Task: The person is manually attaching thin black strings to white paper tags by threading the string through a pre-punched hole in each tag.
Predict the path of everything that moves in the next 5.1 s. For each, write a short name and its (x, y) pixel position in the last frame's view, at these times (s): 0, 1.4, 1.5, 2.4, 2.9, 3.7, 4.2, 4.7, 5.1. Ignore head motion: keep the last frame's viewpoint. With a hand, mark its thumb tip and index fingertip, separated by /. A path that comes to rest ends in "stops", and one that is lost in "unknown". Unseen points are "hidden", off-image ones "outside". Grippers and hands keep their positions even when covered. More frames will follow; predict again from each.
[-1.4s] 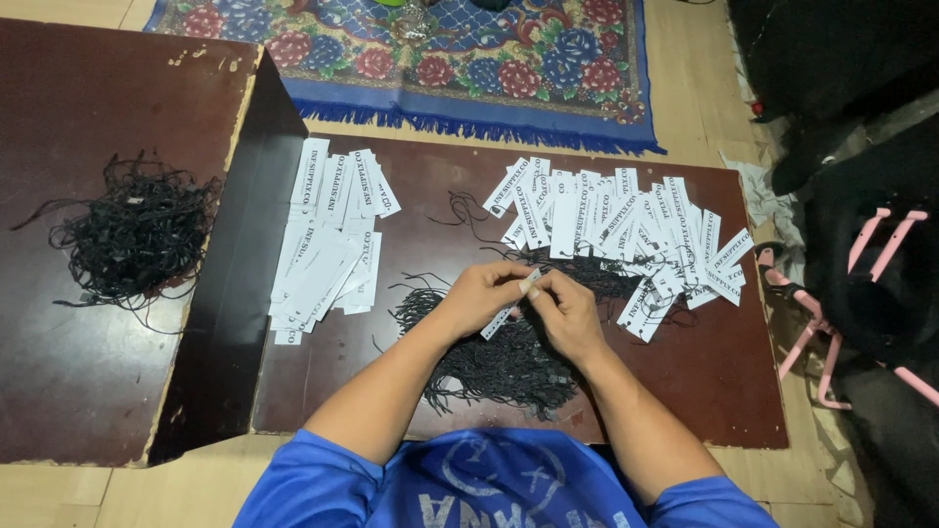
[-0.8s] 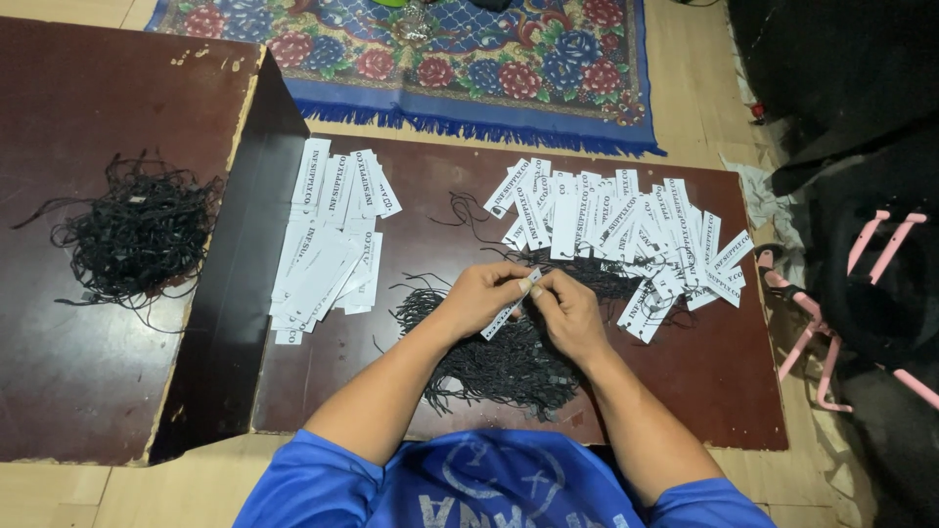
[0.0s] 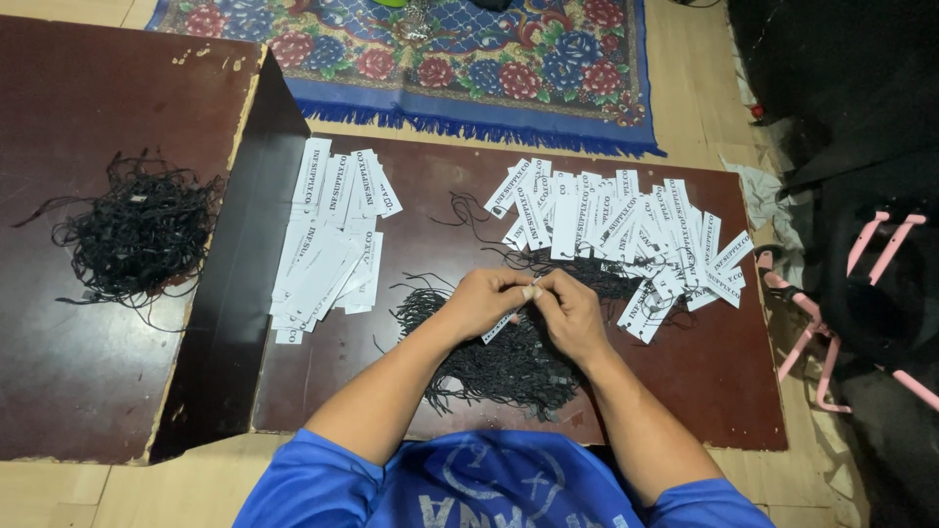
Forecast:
left hand: (532, 290)/(537, 282) (525, 287)/(532, 279) (526, 284)/(534, 276) (521, 280)/(531, 260) (529, 288)/(533, 286) (524, 282)/(520, 294) (526, 285)/(523, 292) (519, 281)/(526, 275) (525, 280)/(537, 274)

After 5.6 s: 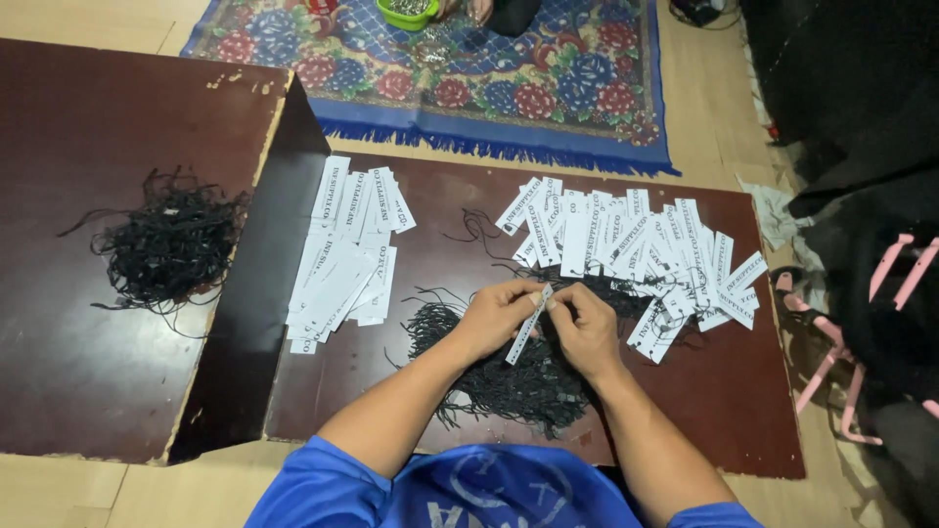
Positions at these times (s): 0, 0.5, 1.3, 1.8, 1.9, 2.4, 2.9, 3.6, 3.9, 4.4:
left hand: (537, 296)/(548, 286) (534, 293)/(541, 283) (542, 302)/(546, 292) (535, 301)/(540, 290) (543, 308)/(547, 298) (540, 297)/(543, 284) (538, 300)/(542, 286) (539, 302)/(541, 301) (537, 300)/(537, 302) (536, 303)/(537, 309)

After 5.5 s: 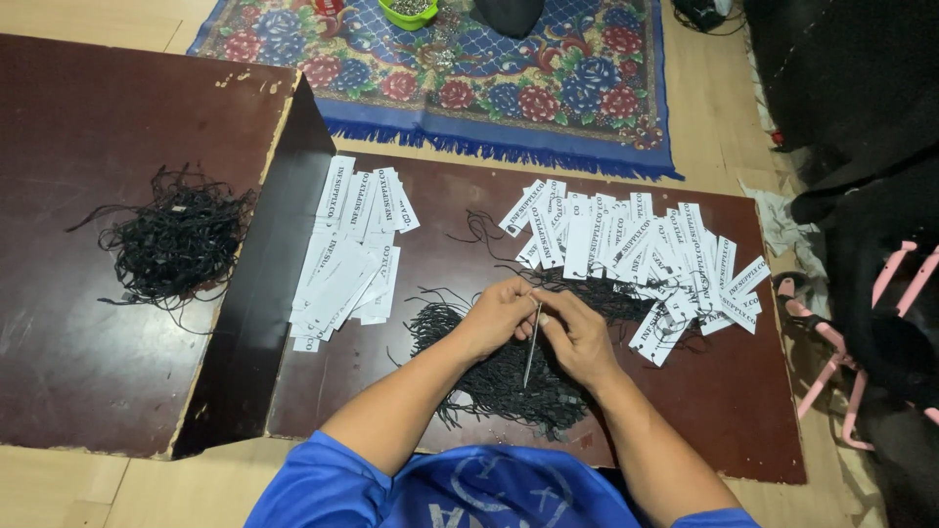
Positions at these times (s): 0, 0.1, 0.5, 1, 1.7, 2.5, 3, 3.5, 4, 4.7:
white paper tag: (531, 345) (531, 343) (527, 333) (546, 306) (543, 275) (592, 254) (639, 236) (624, 230) (621, 233) hidden
thin black string: (534, 299) (536, 299) (535, 296) (537, 294) (535, 306) (543, 281) (556, 281) (562, 284) hidden hidden
left hand: (534, 297)/(536, 305) (535, 299)/(538, 304) (527, 288)/(528, 288) (526, 289)/(527, 289) (527, 287)/(521, 291) (505, 267)/(506, 275) (495, 262)/(496, 259) (498, 265)/(495, 246) (515, 296)/(525, 289) (531, 316)/(538, 306)
right hand: (541, 315)/(534, 296) (543, 314)/(536, 294) (551, 315)/(551, 303) (555, 306)/(555, 306) (557, 305)/(554, 305) (587, 288)/(580, 292) (636, 273)/(629, 279) (640, 272)/(646, 261) (533, 321)/(530, 317) (547, 307)/(545, 314)

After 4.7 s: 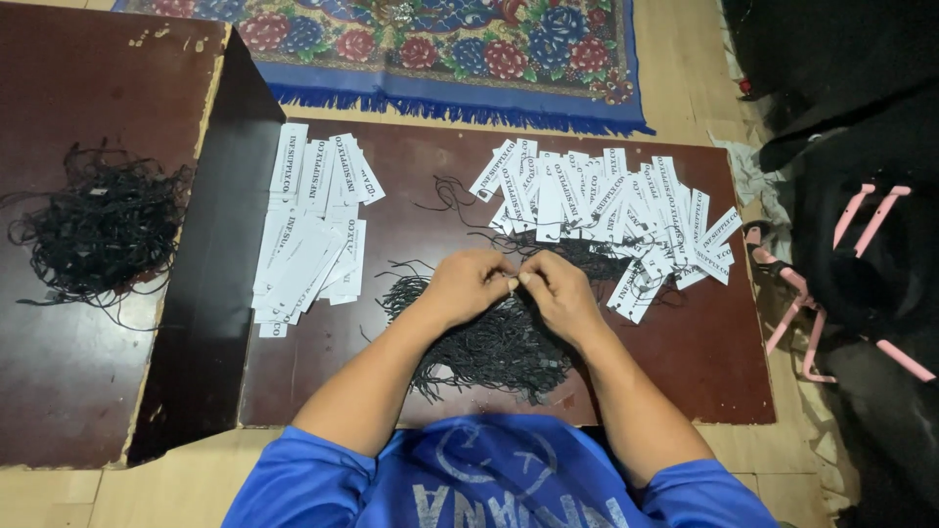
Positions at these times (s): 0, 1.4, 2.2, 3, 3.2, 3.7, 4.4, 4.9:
thin black string: (515, 280) (514, 244) (520, 272) (517, 273) (517, 274) (513, 286) stops
left hand: (509, 282)/(515, 271) (468, 227)/(467, 238) (521, 277)/(506, 288) (514, 275)/(506, 285) (511, 272)/(504, 280) (413, 215)/(389, 181) (378, 211)/(350, 206) (353, 207)/(320, 203)
right hand: (525, 272)/(523, 279) (569, 266)/(561, 258) (513, 287)/(516, 282) (517, 280)/(519, 286) stops

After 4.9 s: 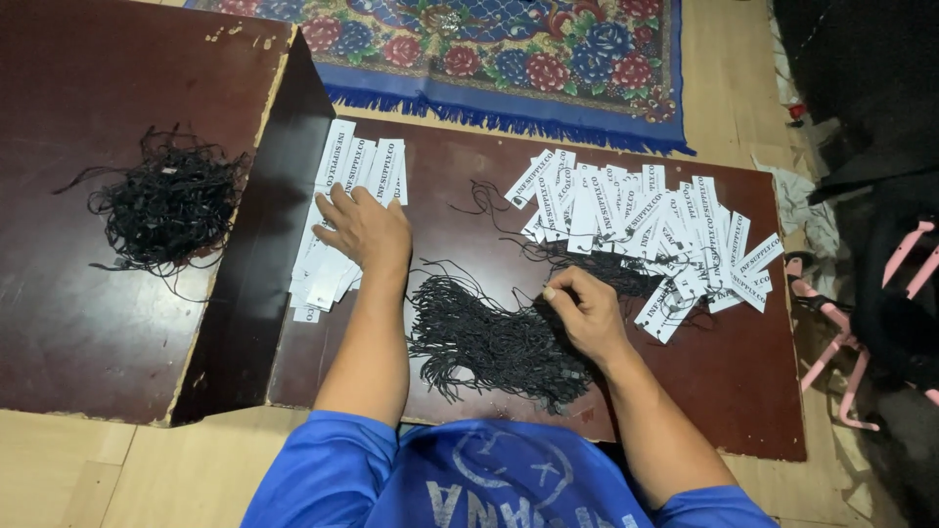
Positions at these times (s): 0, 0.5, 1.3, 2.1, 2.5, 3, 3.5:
thin black string: (541, 296) (542, 295) (541, 296) (544, 296) (542, 294) (546, 285) (558, 279)
white paper tag: hidden hidden (356, 200) (444, 200) (479, 255) (521, 280) (530, 291)
left hand: (391, 204)/(362, 198) (393, 204)/(360, 200) (386, 199)/(377, 207) (421, 193)/(420, 195) (498, 232)/(493, 227) (527, 262)/(537, 255) (544, 278)/(553, 276)

